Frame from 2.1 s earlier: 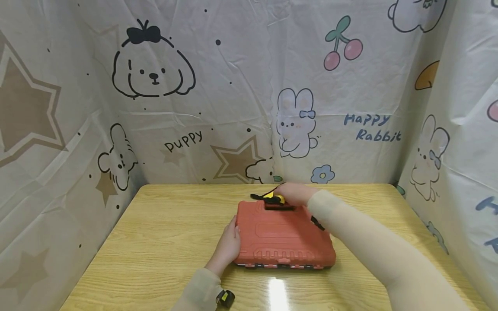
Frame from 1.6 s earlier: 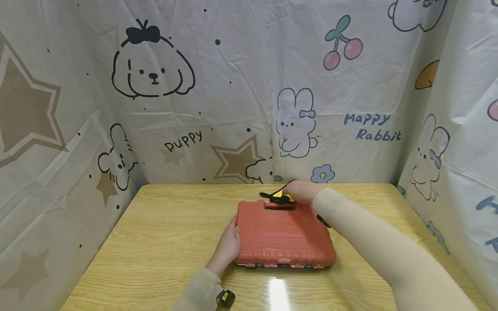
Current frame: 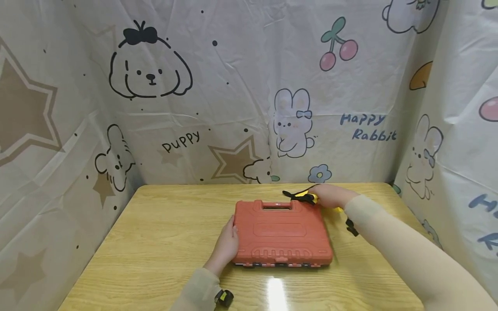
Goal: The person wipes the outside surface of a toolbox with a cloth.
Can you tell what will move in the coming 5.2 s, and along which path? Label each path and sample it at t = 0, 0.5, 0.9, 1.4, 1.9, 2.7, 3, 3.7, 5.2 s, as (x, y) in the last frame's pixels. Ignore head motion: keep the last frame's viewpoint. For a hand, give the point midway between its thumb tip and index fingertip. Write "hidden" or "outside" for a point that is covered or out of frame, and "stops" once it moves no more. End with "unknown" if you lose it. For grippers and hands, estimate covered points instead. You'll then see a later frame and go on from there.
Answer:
yellow cloth with black trim: (308, 198) (322, 204) (327, 212) (329, 216) (331, 222) (337, 238) (341, 248) (343, 255) (347, 276)
right hand: (306, 199) (310, 200) (313, 202) (314, 204) (317, 208) (323, 225) (325, 235) (327, 240) (332, 265)

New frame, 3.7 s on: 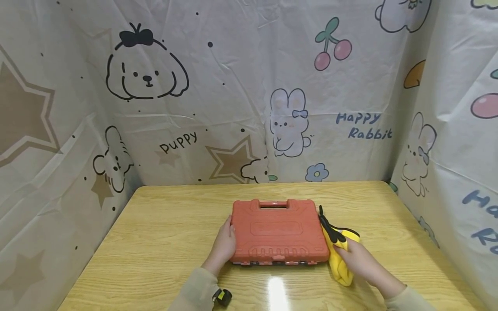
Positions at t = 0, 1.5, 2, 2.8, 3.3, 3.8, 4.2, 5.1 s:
yellow cloth with black trim: (339, 253) (344, 273) (341, 277) (327, 277) (317, 279) (303, 279) (287, 280) (259, 281)
right hand: (324, 238) (329, 263) (323, 264) (309, 269) (299, 272) (287, 272) (272, 274) (247, 278)

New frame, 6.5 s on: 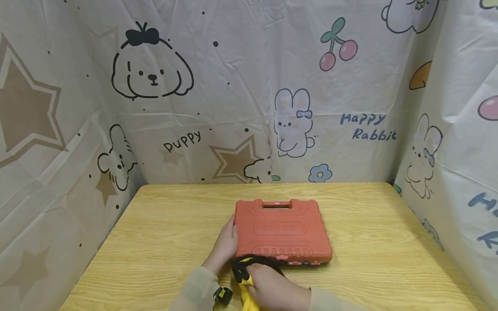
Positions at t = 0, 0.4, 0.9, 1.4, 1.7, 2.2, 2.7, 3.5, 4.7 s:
yellow cloth with black trim: (248, 282) (253, 284) (274, 280) (277, 269) (282, 263) (288, 258) (287, 254) (277, 250) (211, 209)
left hand: (231, 216) (231, 217) (231, 216) (230, 216) (237, 210) (276, 239) (277, 240) (264, 228) (197, 194)
right hand: (239, 278) (245, 286) (258, 266) (270, 250) (275, 244) (283, 239) (280, 231) (288, 220) (313, 207)

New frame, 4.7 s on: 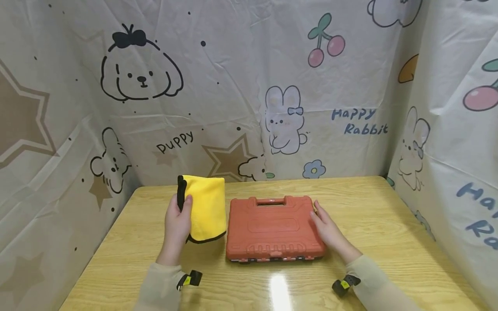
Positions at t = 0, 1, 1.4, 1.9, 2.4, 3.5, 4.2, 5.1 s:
yellow cloth with black trim: (204, 208) (211, 202) (224, 202) (226, 203) (224, 204) (225, 210) (222, 223) (221, 237)
left hand: (189, 195) (203, 189) (216, 189) (219, 191) (216, 191) (219, 198) (218, 211) (217, 220)

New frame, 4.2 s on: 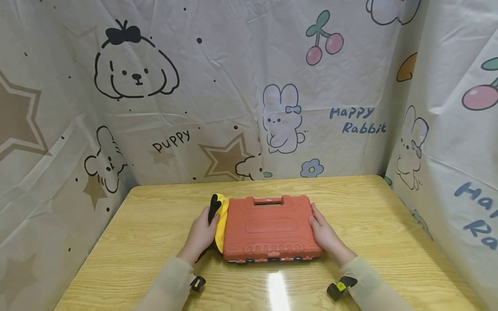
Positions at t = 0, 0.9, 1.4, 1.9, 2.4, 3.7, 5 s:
yellow cloth with black trim: (219, 223) (218, 237) (216, 244) (215, 252) (214, 254) (200, 249) (217, 232)
left hand: (215, 211) (214, 220) (214, 227) (214, 234) (214, 238) (202, 226) (213, 220)

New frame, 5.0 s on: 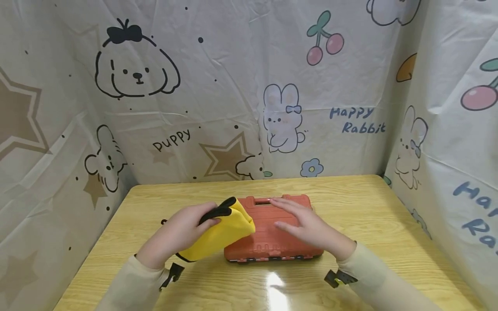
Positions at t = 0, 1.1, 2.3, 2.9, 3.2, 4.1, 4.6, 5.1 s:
yellow cloth with black trim: (219, 231) (243, 237) (258, 238) (263, 241) (270, 236) (314, 196) (335, 193) (341, 198)
left hand: (214, 219) (246, 221) (238, 221) (244, 219) (240, 205) (241, 196) (252, 195) (258, 197)
right hand: (266, 209) (243, 220) (262, 215) (270, 220) (277, 211) (326, 185) (345, 186) (351, 190)

